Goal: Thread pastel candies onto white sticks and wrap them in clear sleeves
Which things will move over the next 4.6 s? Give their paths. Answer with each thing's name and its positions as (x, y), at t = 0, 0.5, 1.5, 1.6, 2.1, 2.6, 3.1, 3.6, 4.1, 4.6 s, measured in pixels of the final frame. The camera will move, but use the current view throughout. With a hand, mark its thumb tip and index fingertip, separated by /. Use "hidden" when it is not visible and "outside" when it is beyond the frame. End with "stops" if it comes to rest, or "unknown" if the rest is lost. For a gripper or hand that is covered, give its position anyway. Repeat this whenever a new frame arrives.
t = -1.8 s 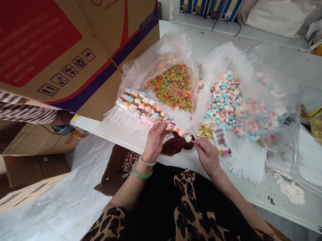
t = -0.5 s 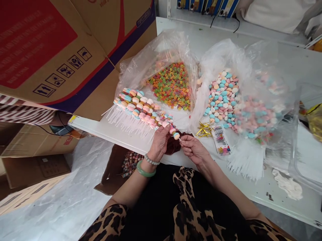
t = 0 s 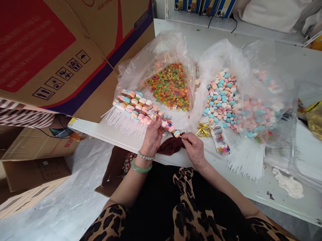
pastel candy skewer: (170, 127) (170, 126) (172, 127) (173, 127) (171, 128) (172, 127) (174, 128) (172, 125) (176, 127) (168, 144)
clear printed candy sleeve: (160, 119) (163, 119) (167, 122) (168, 122) (167, 123) (170, 125) (172, 126) (171, 124) (174, 126) (167, 143)
left hand: (162, 118)/(163, 116) (168, 120)/(167, 122) (172, 123)/(172, 125) (175, 124)/(174, 126) (170, 122)/(169, 122) (178, 127)/(177, 128) (181, 128)/(179, 131) (178, 125)/(175, 128) (186, 132)/(183, 134) (171, 137)/(169, 133)
right hand: (184, 139)/(181, 141) (184, 138)/(178, 140) (184, 140)/(182, 142) (185, 139)/(182, 142) (180, 139)/(179, 140) (180, 137)/(178, 141) (182, 133)/(184, 140) (182, 136)/(182, 140) (184, 133)/(186, 139) (182, 156)/(180, 159)

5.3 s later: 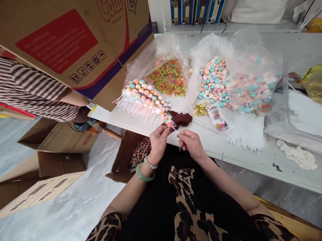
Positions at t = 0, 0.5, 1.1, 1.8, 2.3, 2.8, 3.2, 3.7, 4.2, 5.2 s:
pastel candy skewer: (169, 123) (171, 123) (171, 121) (169, 121) (178, 118) (180, 117) (175, 117) (181, 118) (179, 119) (179, 160)
clear printed candy sleeve: (168, 121) (170, 121) (170, 121) (169, 121) (178, 117) (180, 117) (176, 117) (181, 117) (180, 118) (180, 161)
gold twist tie: hidden hidden hidden hidden hidden hidden (210, 109) (185, 123) (178, 129) (174, 125)
left hand: (170, 127)/(170, 131) (173, 131)/(176, 130) (172, 120)/(176, 117) (175, 121)/(177, 120) (183, 128)/(181, 135) (176, 123)/(173, 129) (172, 123)/(169, 127) (179, 123)/(174, 129) (177, 123)/(175, 128) (173, 141)/(168, 143)
right hand: (178, 135)/(178, 139) (181, 134)/(178, 136) (176, 121)/(176, 124) (172, 125)/(171, 128) (182, 125)/(182, 121) (207, 111)/(205, 113) (214, 113)/(210, 114) (192, 124)/(190, 127) (183, 132)/(181, 133) (174, 139)/(176, 144)

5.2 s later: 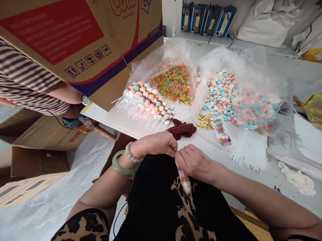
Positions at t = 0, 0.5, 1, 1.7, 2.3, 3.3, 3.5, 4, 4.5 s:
pastel candy skewer: (185, 181) (174, 151) hidden hidden hidden hidden hidden hidden hidden
clear printed candy sleeve: (185, 182) (174, 152) hidden hidden hidden hidden hidden hidden hidden
clear printed candy sleeve: hidden hidden hidden (219, 132) (191, 141) (181, 139) (176, 136) (176, 139) (163, 137)
left hand: (178, 157)/(173, 159) (174, 131)/(184, 148) (160, 158)/(166, 156) (178, 146)/(178, 150) (192, 132)/(188, 134) (177, 130)/(179, 136) (178, 132)/(175, 137) (174, 131)/(173, 135) (154, 124)/(152, 130)
right hand: (180, 155)/(180, 161) (177, 136)/(180, 142) (163, 163)/(167, 163) (229, 134)/(226, 134) (192, 142)/(194, 144) (187, 135)/(188, 145) (184, 141)/(186, 141) (181, 139)/(182, 141) (165, 135)/(169, 141)

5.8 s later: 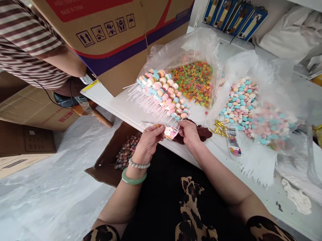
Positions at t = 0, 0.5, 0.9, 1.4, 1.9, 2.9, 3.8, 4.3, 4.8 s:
clear printed candy sleeve: (161, 130) (172, 127) (191, 134) (192, 135) (171, 126) (171, 124) (176, 129) stops
pastel candy skewer: (182, 118) (200, 119) (214, 122) (210, 121) (199, 137) (187, 141) (187, 137) stops
left hand: (166, 126)/(164, 128) (180, 124)/(175, 130) (200, 135)/(195, 137) (201, 136)/(195, 137) (175, 123)/(178, 128) (180, 123)/(177, 125) (185, 129)/(185, 129) (187, 132)/(185, 133) (184, 130)/(183, 132)
right hand: (178, 120)/(181, 124) (204, 140)/(204, 144) (202, 140)/(203, 142) (204, 136)/(203, 143) (213, 155)/(209, 157) (206, 156)/(202, 157) (198, 151)/(199, 154) (200, 150)/(197, 151) (197, 151)/(194, 153)

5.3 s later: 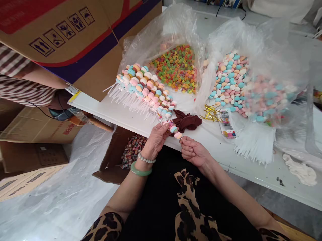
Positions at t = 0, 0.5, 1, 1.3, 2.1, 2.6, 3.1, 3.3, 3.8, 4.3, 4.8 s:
clear printed candy sleeve: (162, 119) (158, 118) (159, 116) (159, 118) (156, 120) (159, 120) (164, 121) (167, 123) (168, 123) (173, 123) (172, 125)
left hand: (170, 124)/(171, 125) (167, 123)/(167, 119) (167, 119)/(169, 117) (162, 116)/(164, 117) (165, 119)/(166, 121) (165, 117)/(168, 119) (174, 123)/(177, 125) (180, 126)/(181, 129) (172, 120)/(173, 121) (180, 125)/(182, 125) (177, 124)/(180, 127)
right hand: (182, 141)/(183, 143) (187, 140)/(183, 140) (183, 137)/(184, 139) (184, 137)/(183, 139) (183, 140)/(183, 142) (183, 139)/(184, 141) (181, 141)/(183, 143) (184, 137)/(182, 140) (183, 137)/(179, 135) (184, 134)/(185, 135) (183, 131)/(184, 137)

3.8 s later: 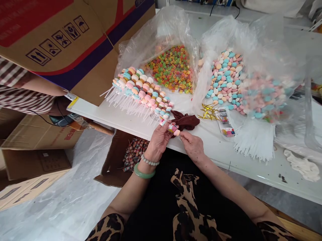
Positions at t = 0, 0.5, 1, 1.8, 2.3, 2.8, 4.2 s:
clear printed candy sleeve: (166, 124) (171, 124) (170, 126) (168, 124) (168, 122) (173, 122) (164, 124)
left hand: (169, 121)/(171, 122) (177, 125)/(180, 125) (174, 125)/(178, 128) (170, 122)/(168, 120) (168, 119)/(171, 122) (178, 126)/(179, 127) (175, 125)/(173, 129)
right hand: (181, 137)/(177, 136) (182, 135)/(183, 135) (181, 131)/(183, 138) (178, 130)/(182, 137) (179, 131)/(179, 136) (179, 131)/(179, 135) (178, 137)/(177, 141)

